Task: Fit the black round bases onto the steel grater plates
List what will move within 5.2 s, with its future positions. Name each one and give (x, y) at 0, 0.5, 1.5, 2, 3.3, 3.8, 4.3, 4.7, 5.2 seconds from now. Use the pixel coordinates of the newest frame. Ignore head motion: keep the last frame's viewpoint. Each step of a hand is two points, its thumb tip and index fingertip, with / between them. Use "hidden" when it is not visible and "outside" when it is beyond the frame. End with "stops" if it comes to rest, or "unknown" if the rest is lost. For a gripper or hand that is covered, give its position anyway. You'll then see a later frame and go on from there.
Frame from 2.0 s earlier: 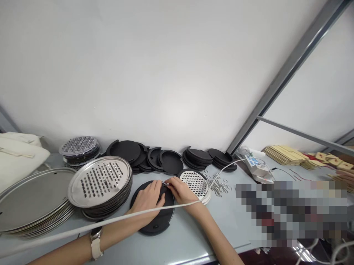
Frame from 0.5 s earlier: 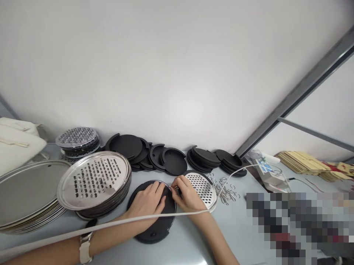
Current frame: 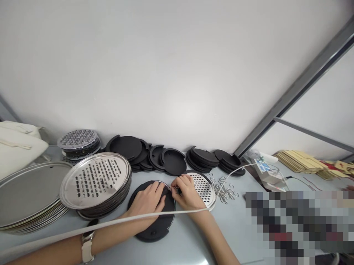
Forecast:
left hand: (162, 195)/(164, 191) (163, 195)/(164, 191) (162, 195)/(163, 193) (162, 195)/(163, 195) (163, 201)/(165, 199) (163, 200)/(164, 199) (163, 200)/(163, 201) (163, 195)/(163, 196) (163, 203)/(165, 201)
right hand: (174, 186)/(173, 190) (172, 187)/(171, 190) (168, 187)/(166, 186) (169, 188)/(170, 193) (168, 190)/(171, 198) stops

